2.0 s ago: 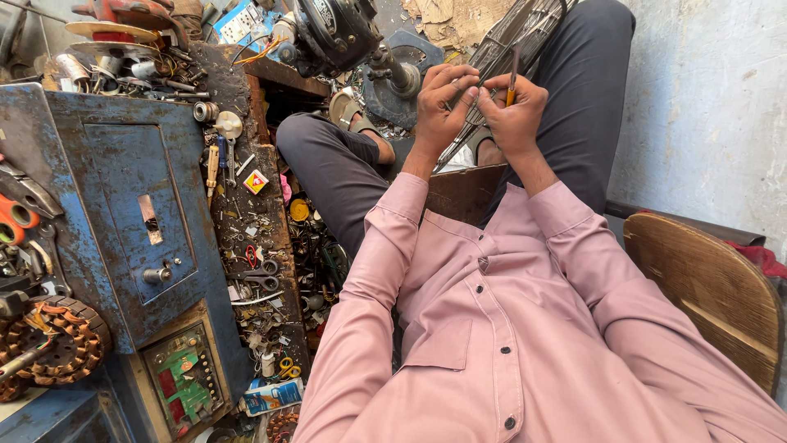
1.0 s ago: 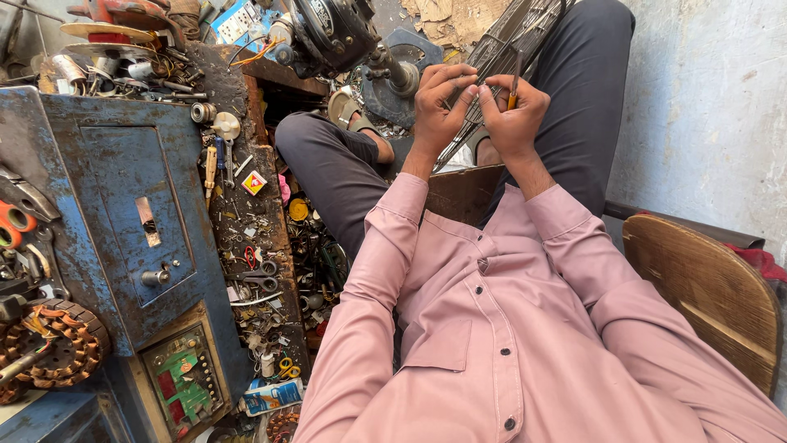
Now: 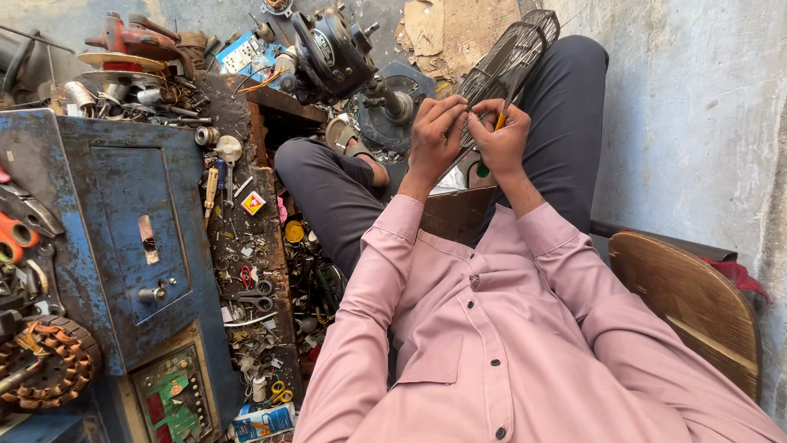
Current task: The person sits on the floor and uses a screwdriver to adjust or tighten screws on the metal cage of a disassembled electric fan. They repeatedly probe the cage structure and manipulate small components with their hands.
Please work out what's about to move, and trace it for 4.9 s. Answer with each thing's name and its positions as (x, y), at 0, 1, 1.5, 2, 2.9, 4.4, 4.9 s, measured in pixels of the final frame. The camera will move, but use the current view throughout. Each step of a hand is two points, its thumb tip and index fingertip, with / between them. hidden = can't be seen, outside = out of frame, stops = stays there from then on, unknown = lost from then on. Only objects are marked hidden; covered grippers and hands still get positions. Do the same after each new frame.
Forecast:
green and yellow screwdriver: (500, 121) (503, 123) (504, 124) (505, 125) (504, 128) (452, 83) (450, 79)
wire fan cage with blades: (498, 89) (496, 94) (493, 96) (485, 101) (478, 105) (497, 96) (497, 96)
left hand: (465, 114)/(465, 105) (467, 118)/(466, 109) (462, 115)/(465, 110) (466, 116)/(467, 108) (453, 109)/(452, 103) (411, 106)/(407, 104) (419, 105)/(414, 101)
right hand: (470, 115)/(475, 111) (471, 119)/(479, 115) (472, 121)/(477, 117) (472, 122)/(479, 118) (473, 123)/(477, 117) (422, 99)/(424, 100) (421, 95)/(424, 97)

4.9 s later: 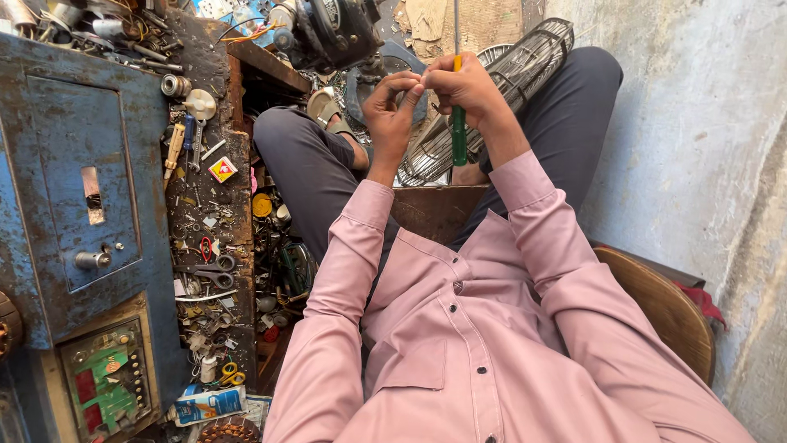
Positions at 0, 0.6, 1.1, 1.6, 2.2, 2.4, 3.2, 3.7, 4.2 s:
left hand: (421, 89)/(416, 84) (423, 82)/(416, 77) (422, 89)/(412, 85) (423, 91)/(413, 87) (421, 91)/(411, 86) (420, 89)/(410, 86) (420, 90)/(407, 69) (418, 85)/(405, 65) (391, 88)/(374, 70)
right hand: (425, 79)/(427, 82) (427, 73)/(428, 79) (426, 73)/(429, 85) (424, 66)/(427, 81) (422, 65)/(430, 85) (421, 67)/(425, 81) (425, 61)/(426, 82) (418, 72)/(423, 81) (444, 29)/(438, 61)

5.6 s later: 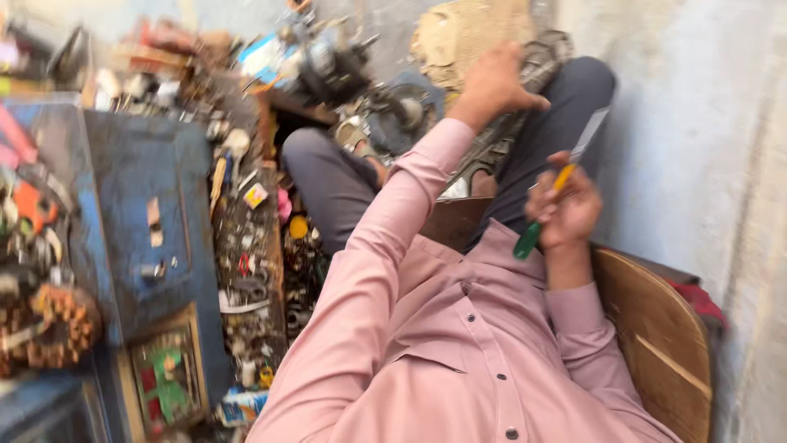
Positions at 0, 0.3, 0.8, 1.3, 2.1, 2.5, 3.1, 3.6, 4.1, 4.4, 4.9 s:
green and yellow screwdriver: (563, 177) (541, 188) (553, 189) (524, 185) (523, 182) (506, 190) (496, 192) (502, 187) (499, 183) (507, 180) (511, 168)
wire fan cage with blades: (507, 117) (511, 97) (496, 100) (493, 100) (484, 109) (483, 106) (472, 117) (471, 114) (469, 114) (470, 117) (472, 104)
left hand: (543, 101)/(516, 45) (546, 83)/(524, 33) (497, 102)/(496, 41) (466, 155)/(445, 109) (449, 127)/(444, 121) (446, 127)/(449, 123) (450, 131)/(453, 128) (448, 129)/(450, 126) (447, 128)/(450, 126) (451, 134)/(453, 128) (446, 129)/(448, 126)
right hand: (581, 166)/(556, 157) (552, 186)/(529, 173) (566, 182)/(543, 164) (521, 204)/(515, 169) (521, 223)/(521, 194) (529, 219)/(529, 201) (516, 220)/(516, 202) (519, 217)/(519, 199) (523, 206)/(518, 194) (533, 191)/(519, 202) (540, 181)/(533, 193)

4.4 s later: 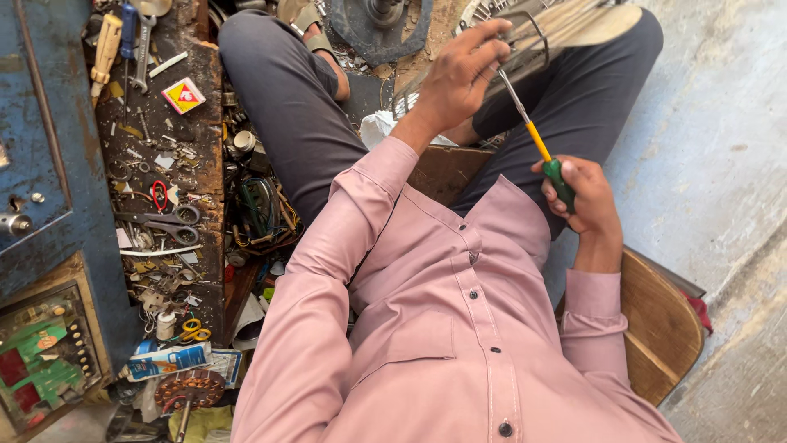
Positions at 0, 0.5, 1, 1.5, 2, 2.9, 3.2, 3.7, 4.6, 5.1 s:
green and yellow screwdriver: (536, 139) (542, 123) (533, 125) (535, 120) (545, 119) (551, 125) (550, 122) (547, 122) stops
wire fan cage with blades: (523, 43) (531, 21) (547, 29) (563, 37) (570, 34) (569, 40) (574, 39) (572, 39) (562, 38) (551, 38)
left hand: (497, 64)/(501, 57) (491, 54)/(493, 50) (492, 48)/(492, 47) (492, 41)/(494, 39) (494, 35)/(497, 34) (497, 38)/(499, 36) (501, 39)/(503, 37) (500, 37)/(502, 36) (494, 37)/(500, 32) (490, 35)/(498, 25)
right hand: (567, 162)/(541, 168) (576, 150)/(557, 159) (562, 158)/(549, 166) (571, 149)/(557, 156) (573, 155)/(587, 135) (583, 157)/(597, 133) (582, 157)/(592, 134) (591, 150)/(588, 136) (570, 158)/(591, 137) (571, 153)/(581, 131)

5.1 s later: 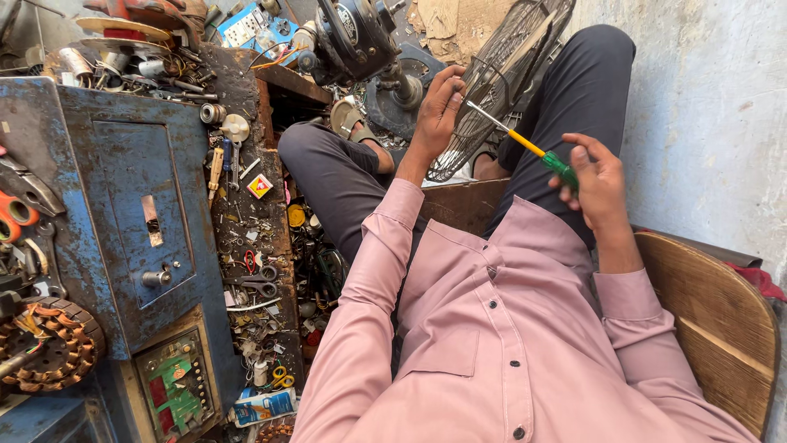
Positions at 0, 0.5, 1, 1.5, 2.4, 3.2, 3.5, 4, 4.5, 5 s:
green and yellow screwdriver: (525, 143) (524, 145) (522, 147) (548, 147) (463, 94) (532, 60) (442, 39) (436, 45) (441, 45) (448, 51)
left hand: (458, 93)/(462, 84) (459, 92)/(464, 88) (458, 93)/(463, 89) (458, 92)/(462, 95) (460, 96)/(467, 81) (457, 92)/(463, 92) (433, 84)/(446, 87) (430, 79)/(438, 81) (430, 78)/(436, 78) (430, 84)/(428, 75)
right hand: (558, 163)/(563, 143) (556, 165)/(560, 143) (543, 172)/(555, 149) (548, 182)/(559, 176) (470, 113)/(477, 104) (490, 105)/(513, 108) (440, 88)/(452, 85) (436, 91)/(441, 86) (435, 88)/(439, 81) (434, 90)/(441, 89)

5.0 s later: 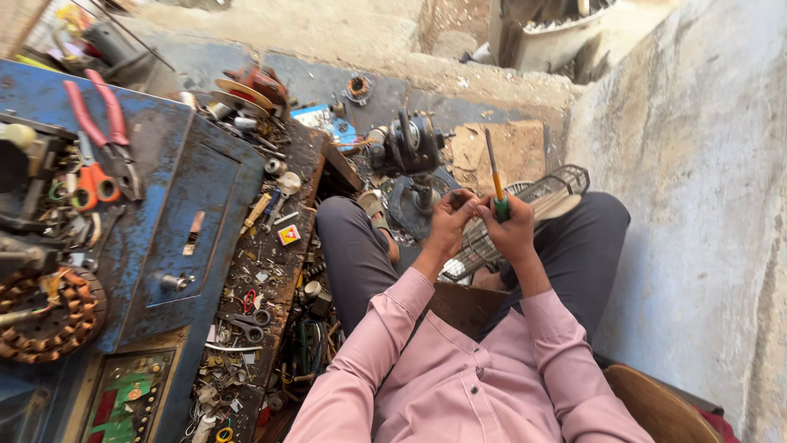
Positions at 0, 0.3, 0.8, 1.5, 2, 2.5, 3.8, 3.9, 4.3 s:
green and yellow screwdriver: (497, 183) (489, 187) (494, 183) (502, 162) (497, 163) (496, 163) (508, 156) (502, 152) (542, 142)
left hand: (472, 203)/(472, 196) (466, 204)/(464, 199) (466, 209)/(462, 207) (472, 207)/(468, 202) (472, 206)/(467, 201) (472, 208)/(467, 202) (268, 271)/(263, 270) (314, 261)/(313, 262) (519, 238)/(522, 194)
right hand: (479, 207)/(485, 208) (475, 209)/(480, 210) (472, 204)/(479, 209) (482, 196)/(493, 204) (479, 201)/(492, 203) (479, 200)/(493, 204) (491, 186)/(502, 196) (487, 186)/(495, 195) (528, 177)/(522, 186)

